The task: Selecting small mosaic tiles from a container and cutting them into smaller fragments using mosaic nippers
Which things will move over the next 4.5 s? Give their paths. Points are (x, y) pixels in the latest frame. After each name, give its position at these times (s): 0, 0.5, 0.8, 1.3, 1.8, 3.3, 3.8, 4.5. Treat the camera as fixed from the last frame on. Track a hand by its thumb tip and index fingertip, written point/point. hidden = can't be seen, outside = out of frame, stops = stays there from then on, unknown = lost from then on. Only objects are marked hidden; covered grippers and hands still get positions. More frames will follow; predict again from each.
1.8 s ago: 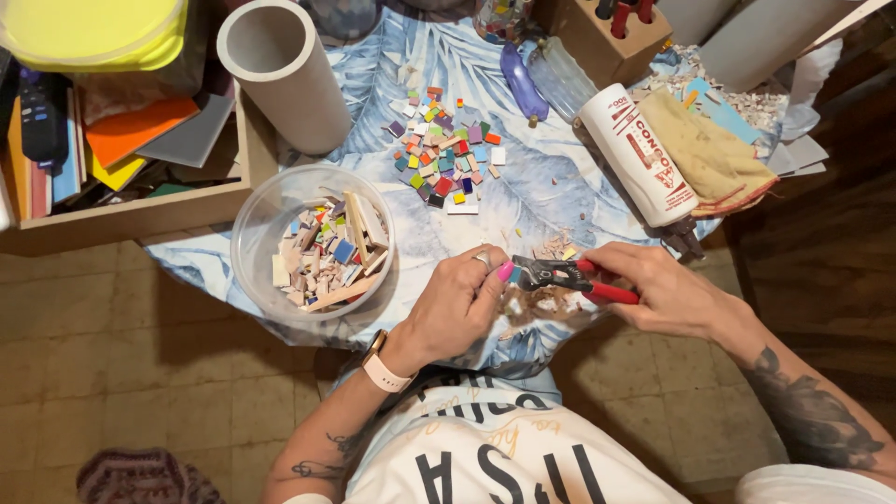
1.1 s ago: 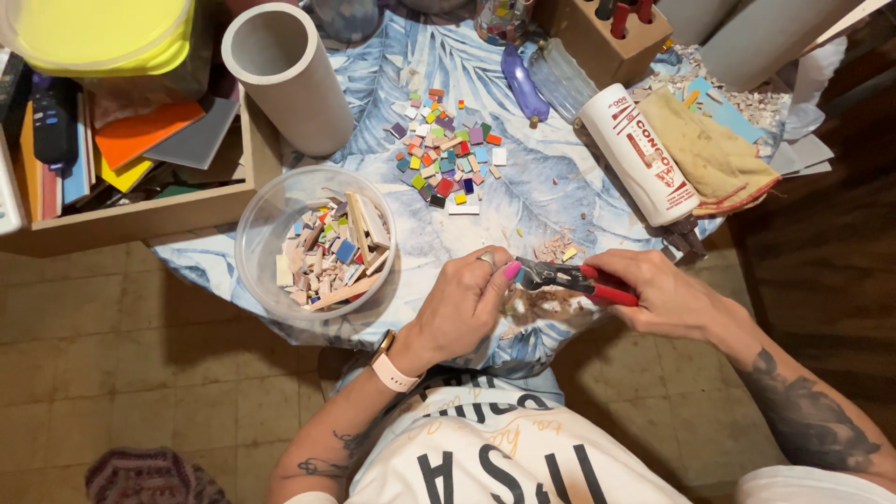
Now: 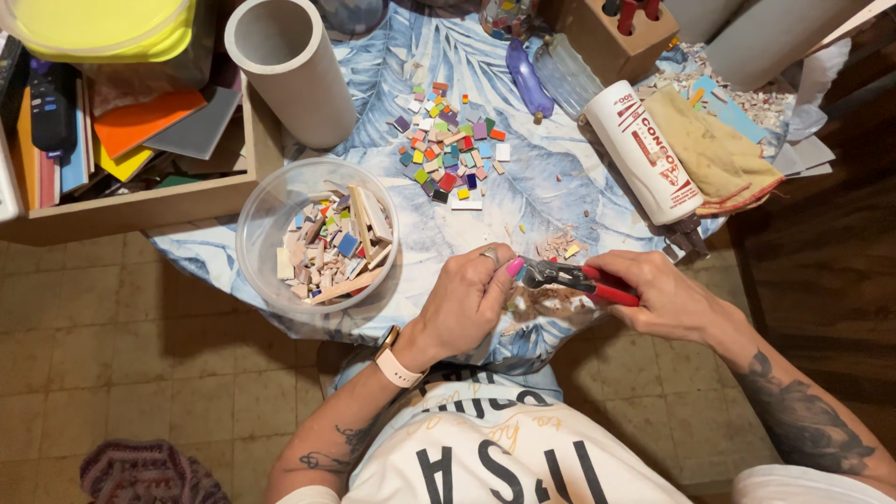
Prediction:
red-handled mosaic nippers: (574, 279) (575, 279) (574, 280) (574, 280) (577, 282) (614, 247) (497, 267) (430, 263)
left hand: (515, 260)/(511, 283) (516, 262)/(511, 287) (514, 262)/(510, 288) (515, 262)/(507, 288) (519, 262)/(510, 289) (434, 137)/(425, 113) (219, 216)/(240, 206) (264, 295)/(301, 268)
right hand: (612, 306)/(582, 272) (611, 307)/(582, 269) (609, 309)/(585, 279) (607, 309)/(579, 273) (612, 311)/(587, 283) (596, 285)/(589, 258) (452, 304)/(435, 284) (400, 286)/(397, 274)

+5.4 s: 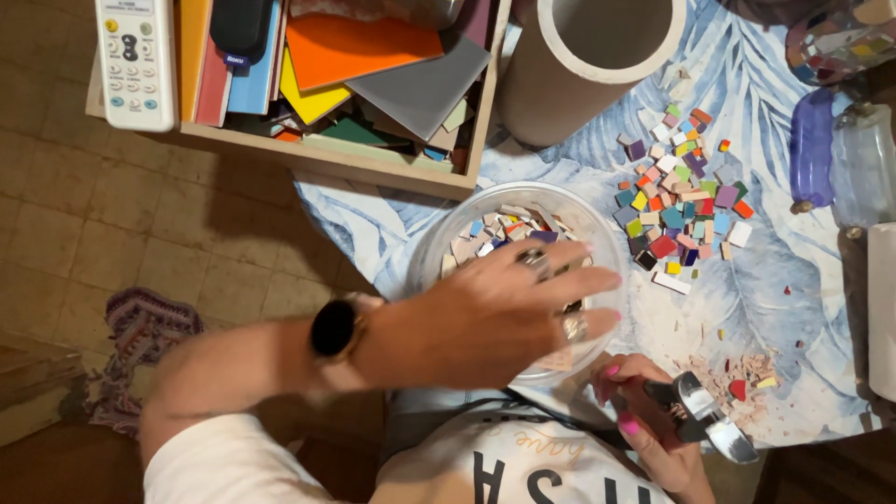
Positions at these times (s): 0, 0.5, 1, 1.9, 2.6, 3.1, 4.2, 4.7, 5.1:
red-handled mosaic nippers: (679, 412) (681, 409) (693, 399) (659, 415) (695, 399) (686, 400) stops
dark blue tile shard: hidden hidden hidden hidden (568, 332) (544, 288) hidden hidden hidden
left hand: (554, 316)/(605, 322) (531, 320)/(545, 303) (448, 329)/(468, 323) (529, 304)/(521, 302) (532, 363)/(538, 351) (538, 332)/(505, 312) (555, 292)/(584, 242) (505, 343)/(515, 309) (509, 358)/(481, 339)
right hand: (627, 423)/(609, 378) (629, 419)/(612, 376) (635, 405)/(615, 369) (621, 422)/(609, 380) (638, 414)/(621, 372) stops

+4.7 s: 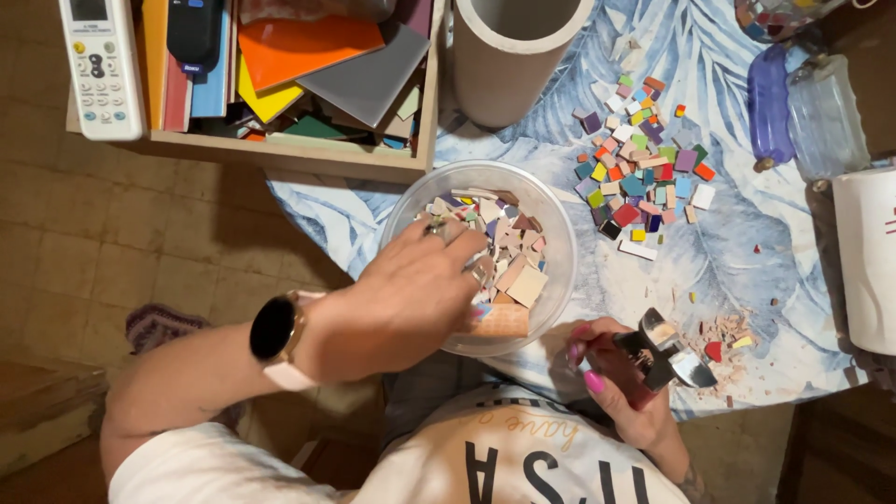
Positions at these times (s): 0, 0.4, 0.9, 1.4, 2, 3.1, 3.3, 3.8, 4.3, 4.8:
red-handled mosaic nippers: (645, 357) (642, 359) (633, 367) (649, 358) (643, 371) (623, 390) (624, 399) (617, 408) (571, 437) (574, 435)
left hand: (463, 317)/(472, 284) (463, 329)/(436, 313) (473, 243)/(472, 248) (444, 254)/(453, 267) (457, 222)/(460, 240) (466, 217)/(471, 242) (502, 204)/(483, 225) (515, 217)/(478, 227) (510, 212)/(480, 231) (496, 212)/(483, 232)
right hand: (591, 375)/(580, 335) (591, 378)/(583, 336) (588, 384)/(578, 341) (593, 375)/(583, 339) (595, 385)/(584, 349) (585, 392)/(584, 365) (588, 390)/(585, 366) (587, 398)/(579, 369) (564, 448)/(555, 385) (579, 435)/(557, 382)

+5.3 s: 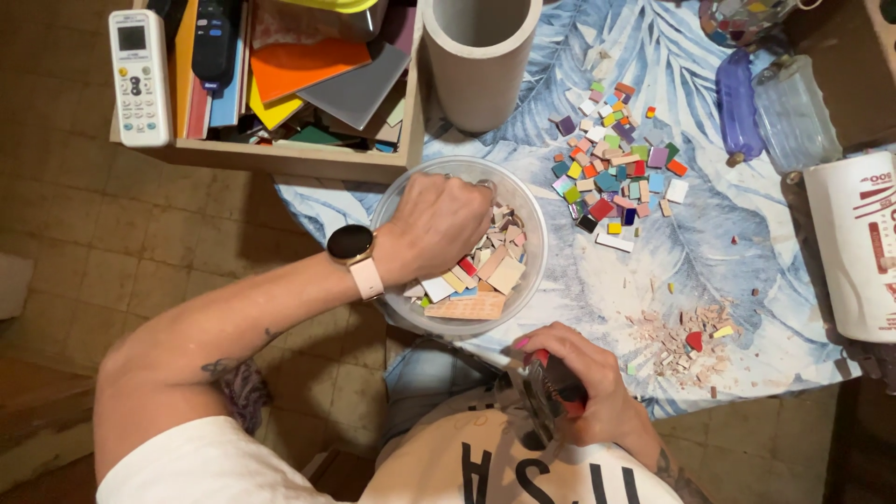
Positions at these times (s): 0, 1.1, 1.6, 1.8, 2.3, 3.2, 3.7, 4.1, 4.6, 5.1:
red-handled mosaic nippers: (543, 396) (549, 398) (565, 401) (565, 399) (548, 387) (576, 386) (582, 384) (582, 388) (571, 387) (575, 392)
left hand: (484, 201)/(462, 221) (592, 177)/(560, 207) (620, 162)/(598, 177) (623, 155)/(583, 169) (457, 216)/(464, 208) (463, 267)/(463, 272) (452, 275)/(489, 242) (469, 220)/(472, 235) (472, 220)/(475, 242) (645, 109)/(622, 137)
right hand: (543, 403)/(524, 350) (553, 417)/(533, 353) (572, 405)/(548, 356) (579, 410)/(549, 350) (547, 399)/(522, 343) (536, 355)/(535, 345) (538, 358)/(534, 338) (540, 357)/(537, 343) (543, 384)/(536, 341) (601, 383)/(547, 354)

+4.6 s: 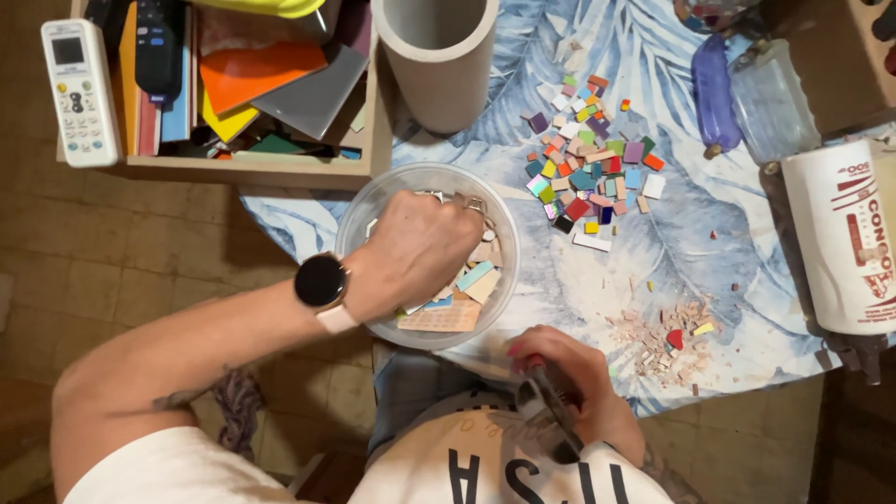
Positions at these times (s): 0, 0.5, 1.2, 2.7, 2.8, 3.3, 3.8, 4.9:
red-handled mosaic nippers: (545, 407) (548, 414) (550, 398) (576, 383) stops
left hand: (443, 230)/(447, 252) (618, 106)/(595, 136) (389, 202)/(360, 242) (465, 222)/(417, 221) (467, 221)/(459, 243) (449, 217)/(450, 225) (425, 223)/(423, 247) (450, 267)/(434, 270)
right hand: (516, 406)/(509, 359) (571, 408)/(520, 372) (509, 374)/(503, 356) (525, 377)/(518, 347) stops

